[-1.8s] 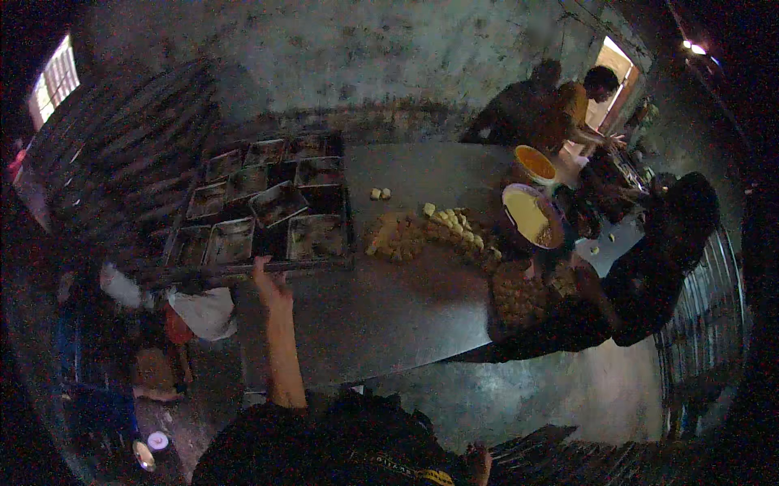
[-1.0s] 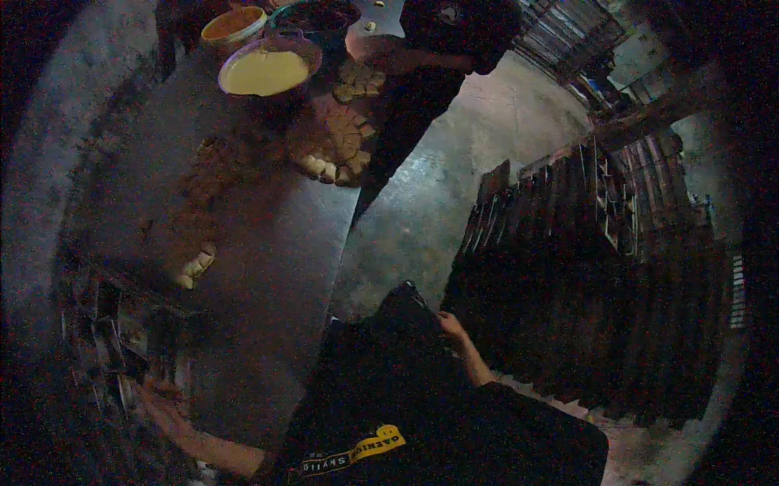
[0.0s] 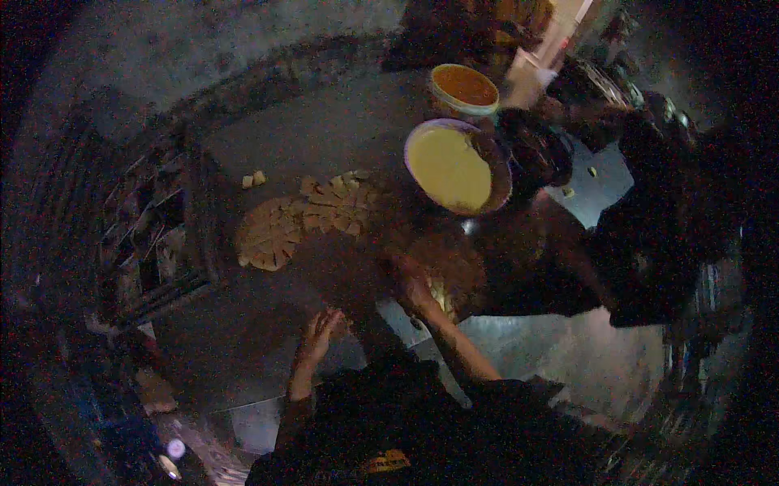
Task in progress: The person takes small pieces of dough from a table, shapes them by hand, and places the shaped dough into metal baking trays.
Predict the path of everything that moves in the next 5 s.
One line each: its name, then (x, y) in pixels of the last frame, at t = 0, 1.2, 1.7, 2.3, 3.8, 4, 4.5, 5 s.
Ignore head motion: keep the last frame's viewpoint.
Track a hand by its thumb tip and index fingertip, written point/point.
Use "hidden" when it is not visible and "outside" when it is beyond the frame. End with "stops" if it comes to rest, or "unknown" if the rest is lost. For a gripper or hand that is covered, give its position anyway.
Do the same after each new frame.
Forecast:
small pale dough piece: hidden (394, 372) (381, 427) (442, 197) (318, 385) (313, 386) (317, 402) (385, 355)
left hand: (331, 312)/(335, 313) (383, 380)/(386, 367) (429, 422)/(434, 401) (366, 369)/(341, 342) (307, 399)/(307, 381) (308, 395)/(306, 380) (317, 411)/(314, 397) (370, 357)/(375, 350)
right hand: (386, 264)/(380, 256) (391, 393)/(404, 371) (401, 431)/(399, 439) (454, 201)/(449, 188) (329, 393)/(316, 373) (328, 412)/(318, 389) (330, 418)/(327, 409) (402, 368)/(389, 352)

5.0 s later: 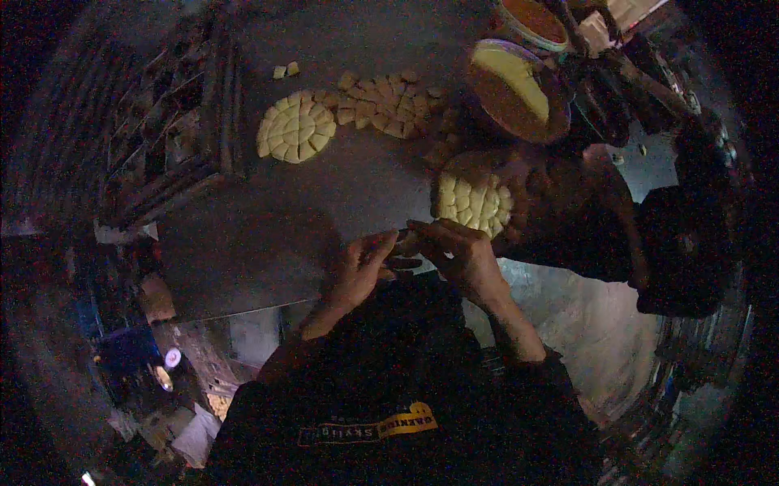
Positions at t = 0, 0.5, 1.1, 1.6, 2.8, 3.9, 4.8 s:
small pale dough piece: (405, 242) (420, 236) (359, 236) (340, 243) (349, 229) stops
small pale dough piece: hidden hidden hidden hidden (393, 258) (583, 115) (545, 117)
left hand: (390, 239)/(396, 235) (425, 248)/(422, 227) (352, 234)/(357, 221) (242, 244)/(256, 228) (377, 256)/(377, 241) (407, 268)/(362, 227) (341, 227)/(356, 208)
right hand: (423, 255)/(413, 230) (433, 240)/(425, 229) (376, 274)/(361, 253) (338, 241)/(334, 228) (402, 262)/(410, 243) (574, 118)/(576, 118) (489, 130)/(484, 129)

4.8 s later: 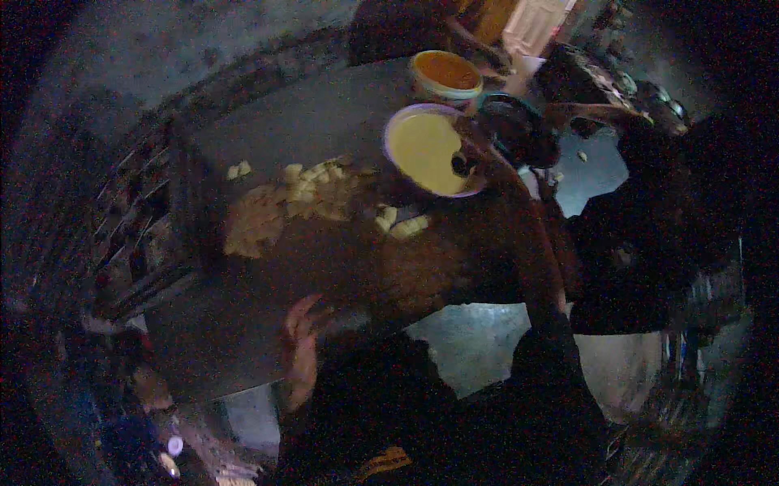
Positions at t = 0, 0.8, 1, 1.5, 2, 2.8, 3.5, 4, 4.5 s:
small pale dough piece: (463, 162) (266, 320) (276, 326) (333, 313) (362, 315) (299, 299) (291, 298) stops
small pale dough piece: hidden hidden hidden hidden hidden hidden (302, 244) (276, 271) hidden
left hand: (299, 319)/(309, 297) (282, 321)/(280, 306) (288, 319)/(294, 306) (332, 305)/(335, 303) (381, 323)/(369, 305) (266, 321)/(266, 308) (240, 344)/(239, 329) (264, 331)/(263, 317) (353, 287)/(338, 256)
right hand: (412, 194)/(408, 192) (316, 327)/(291, 310) (323, 331)/(310, 318) (364, 310)/(351, 301) (377, 318)/(368, 309) (308, 294)/(301, 285) (306, 271)/(302, 259) (290, 273)/(288, 260) (363, 294)/(366, 280)

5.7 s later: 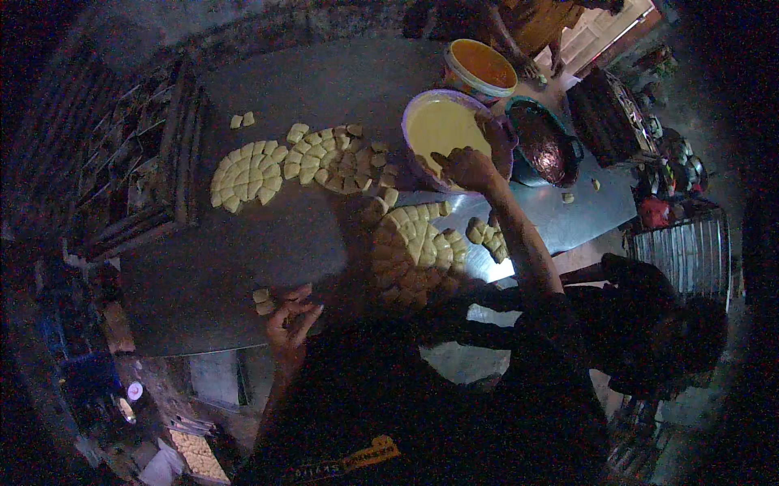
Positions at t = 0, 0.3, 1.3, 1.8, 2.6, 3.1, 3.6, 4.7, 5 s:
small pale dough piece: (438, 162) (419, 182) (239, 314) (279, 308) (287, 324) (252, 302) (249, 293) stops
small pale dough piece: hidden hidden hidden hidden hidden hidden (292, 201) (372, 287) (345, 338)
left hand: (317, 310)/(309, 309) (301, 299)/(312, 290) (273, 305)/(280, 290) (299, 301)/(302, 293) (304, 327)/(308, 314) (250, 310)/(245, 293) (226, 308)/(222, 291) (378, 307)/(363, 250) (395, 335)/(374, 263)
right hand: (438, 167)/(431, 158) (414, 180)/(415, 175) (298, 322)/(284, 310) (329, 300)/(319, 289) (319, 335)/(303, 321) (280, 304)/(273, 293) (282, 225)/(281, 208) (362, 298)/(359, 284) (363, 337)/(350, 339)

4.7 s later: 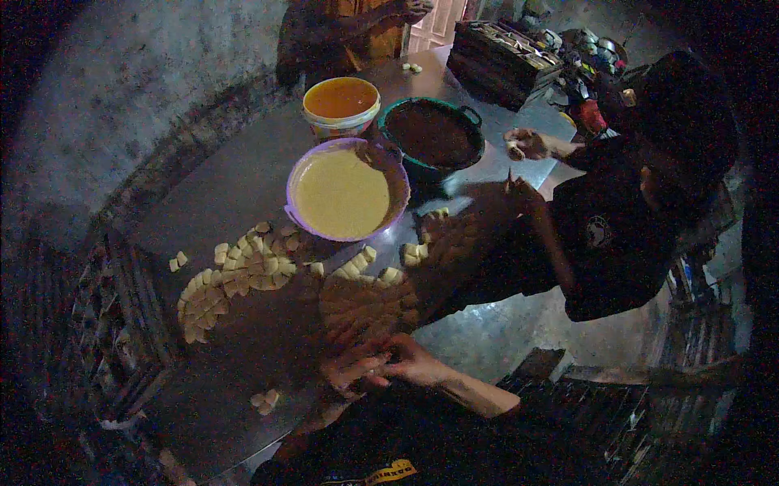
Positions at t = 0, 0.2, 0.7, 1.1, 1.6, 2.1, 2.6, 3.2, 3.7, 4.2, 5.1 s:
small pale dough piece: (375, 363) (371, 419) (439, 158) (429, 161) (434, 176) (274, 416) (240, 461) (262, 452) (321, 460) (299, 445) (274, 425)
left hand: (388, 377)/(350, 340) (415, 395)/(364, 349) (344, 391)/(293, 364) (298, 411)/(264, 395) (285, 415)/(272, 394) (269, 430)/(268, 415) (236, 460)/(233, 449) (261, 459)/(251, 445) (324, 469)/(309, 446) (312, 482)/(300, 471) (263, 452)/(222, 431)
right hand: (372, 374)/(364, 362) (387, 412)/(377, 417) (438, 169)/(441, 157) (433, 166)/(433, 151) (427, 179)/(435, 178) (278, 421)/(274, 414) (253, 484)/(231, 481) (280, 472)/(269, 461) (329, 467)/(319, 466) outside (285, 418)/(268, 409)

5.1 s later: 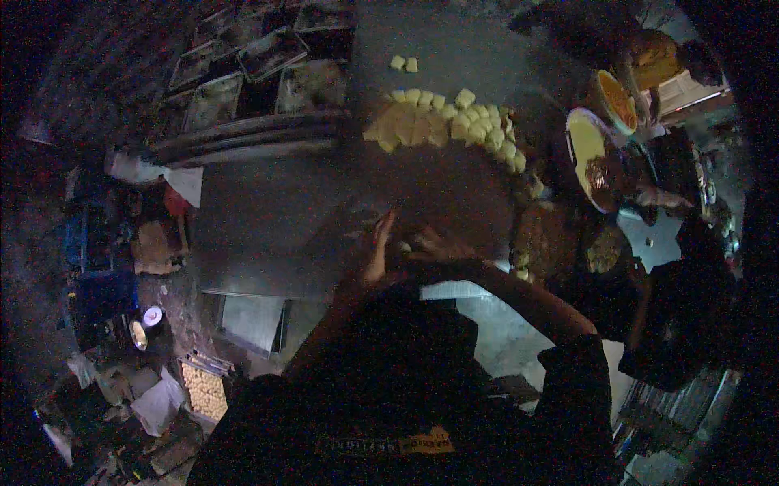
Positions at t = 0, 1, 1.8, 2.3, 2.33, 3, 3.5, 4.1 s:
small pale dough piece: (404, 247) (315, 139) stops
small pale dough piece: hidden (404, 159) (454, 291) (546, 348) (547, 351) (557, 214) (563, 223) (469, 285)
left hand: (405, 259)/(390, 217) (315, 290)/(321, 274) (446, 294)/(449, 281) (550, 370)/(574, 334) (552, 371)/(575, 332) (530, 306)/(493, 254) (498, 302)/(501, 283) (463, 298)/(464, 283)
right hand: (425, 245)/(419, 228) (394, 154)/(399, 143) (460, 304)/(470, 290) (549, 347)/(542, 350) (552, 350)/(545, 354) (561, 205)/(561, 194) (568, 222)/(561, 210) (484, 300)/(481, 272)

